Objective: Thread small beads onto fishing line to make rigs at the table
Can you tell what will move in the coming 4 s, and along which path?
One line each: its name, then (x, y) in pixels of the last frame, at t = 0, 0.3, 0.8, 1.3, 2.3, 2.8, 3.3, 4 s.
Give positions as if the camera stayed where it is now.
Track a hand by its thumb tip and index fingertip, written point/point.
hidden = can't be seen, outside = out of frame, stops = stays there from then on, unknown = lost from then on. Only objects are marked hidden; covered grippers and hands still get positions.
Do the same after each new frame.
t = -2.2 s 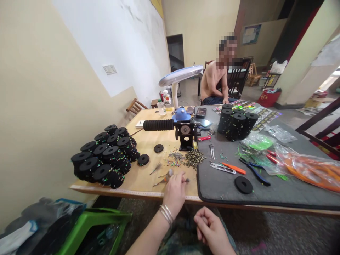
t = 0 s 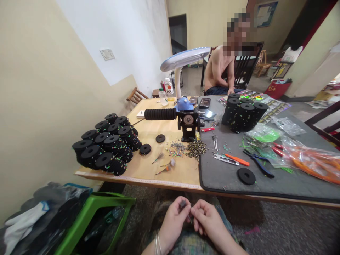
grey bead threader with white stem: (183, 206) (184, 206) (187, 208) (186, 213) (179, 201) (177, 202) (175, 203) (179, 211)
left hand: (193, 205)/(190, 208) (191, 207)/(191, 208) (193, 210)/(193, 214) (192, 213)/(193, 215) (187, 196)/(188, 200) (188, 201)/(188, 201) (189, 198)/(187, 205) (190, 205)/(190, 214)
right hand: (189, 205)/(194, 214) (189, 204)/(194, 212) (191, 203)/(195, 209) (195, 198)/(197, 206) (201, 215)/(202, 219) (201, 203)/(204, 212) (198, 206)/(201, 215) (192, 209)/(189, 212)

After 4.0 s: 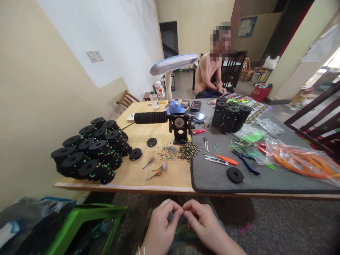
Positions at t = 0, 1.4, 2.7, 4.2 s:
grey bead threader with white stem: (171, 216) (173, 173) stops
orange bead threader: (156, 174) (158, 179) (180, 215) (179, 216)
left hand: (182, 209)/(182, 218) (157, 184)/(160, 180) (190, 216)/(186, 216) (185, 214)/(186, 220)
right hand: (185, 212)/(181, 216) (192, 202)/(194, 210) (187, 207)/(190, 214) (185, 206)/(188, 214)

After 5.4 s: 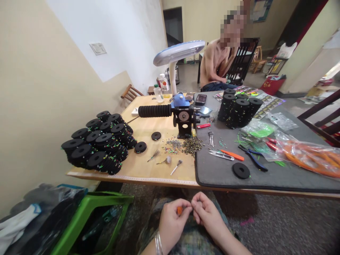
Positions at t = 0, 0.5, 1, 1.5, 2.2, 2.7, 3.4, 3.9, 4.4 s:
grey bead threader with white stem: (177, 166) (177, 166) (177, 166) (177, 166) (177, 166) (177, 166) (177, 166) (177, 166) (186, 181)
orange bead threader: (180, 210) (172, 200) (156, 191) (173, 203) (166, 202) (170, 208) (152, 170) stops
left hand: (190, 207)/(193, 211) (179, 194)/(183, 192) (166, 184)/(166, 187) (189, 209)/(190, 201) (183, 198)/(180, 206) (184, 204)/(185, 211) (151, 172)/(154, 173) (171, 168)/(173, 164) (188, 184)/(189, 184)
right hand: (192, 200)/(194, 206) (188, 211)/(191, 216) (194, 214)/(196, 218) (192, 204)/(195, 212) (204, 194)/(199, 188) (185, 208)/(181, 203) (196, 196)/(199, 204) (202, 191)/(201, 198) (204, 192)/(203, 199)

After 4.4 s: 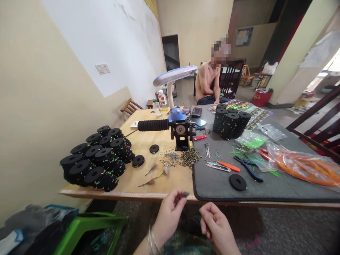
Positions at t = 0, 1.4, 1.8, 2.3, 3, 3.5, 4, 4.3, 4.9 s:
grey bead threader with white stem: (184, 195) (182, 218) (181, 215) (184, 217) (186, 220) (183, 220) (175, 209) (171, 212) (174, 216)
left hand: (186, 197)/(187, 198) (190, 213)/(188, 220) (190, 212)/(188, 218) (191, 216)/(190, 222) (193, 223)/(193, 228) (191, 220)/(194, 224) (179, 205)/(184, 208) (178, 207)/(181, 208) (189, 215)/(186, 223)
right hand: (201, 205)/(202, 214) (190, 215)/(195, 227) (189, 215)/(193, 226) (190, 213)/(193, 222) (195, 208)/(197, 217) (193, 212)/(195, 220) (197, 228)/(200, 233) (196, 216)/(200, 225) (195, 217)/(195, 225)

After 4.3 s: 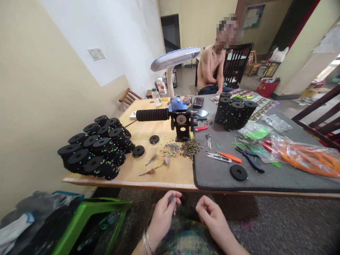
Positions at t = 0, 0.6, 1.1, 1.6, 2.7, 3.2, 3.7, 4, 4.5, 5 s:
grey bead threader with white stem: (172, 200) (174, 204) (178, 209) (184, 213) (187, 212) (182, 206) (183, 204) (184, 206) (188, 209) (188, 210)
left hand: (178, 195)/(182, 196) (189, 203)/(186, 210) (188, 209)/(189, 217) (190, 208)/(187, 206) (194, 206)/(191, 212) (190, 202)/(186, 207) (190, 204)/(187, 209) (190, 206)/(189, 212) (193, 210)/(193, 217) (192, 212)/(192, 218)
right hand: (196, 205)/(200, 212) (195, 205)/(195, 212) (188, 211)/(187, 214) (191, 200)/(195, 208) (189, 202)/(193, 209) (190, 203)/(194, 213) (190, 204)/(194, 213) (189, 203)/(194, 212) (192, 199)/(194, 207) (194, 198)/(195, 205)

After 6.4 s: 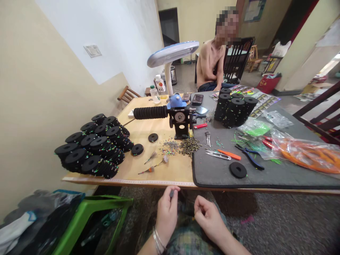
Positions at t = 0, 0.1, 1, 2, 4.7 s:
grey bead threader with white stem: (172, 194) (165, 191) (173, 201) (175, 204) (174, 171)
left hand: (176, 188)/(179, 190) (173, 187)/(175, 187) (186, 197)/(184, 203) (185, 199)/(184, 209) (180, 152)/(181, 153)
right hand: (196, 211)/(199, 214) (196, 208)/(201, 212) (193, 199)/(193, 207) (190, 209)/(191, 217) (198, 195)/(200, 205)

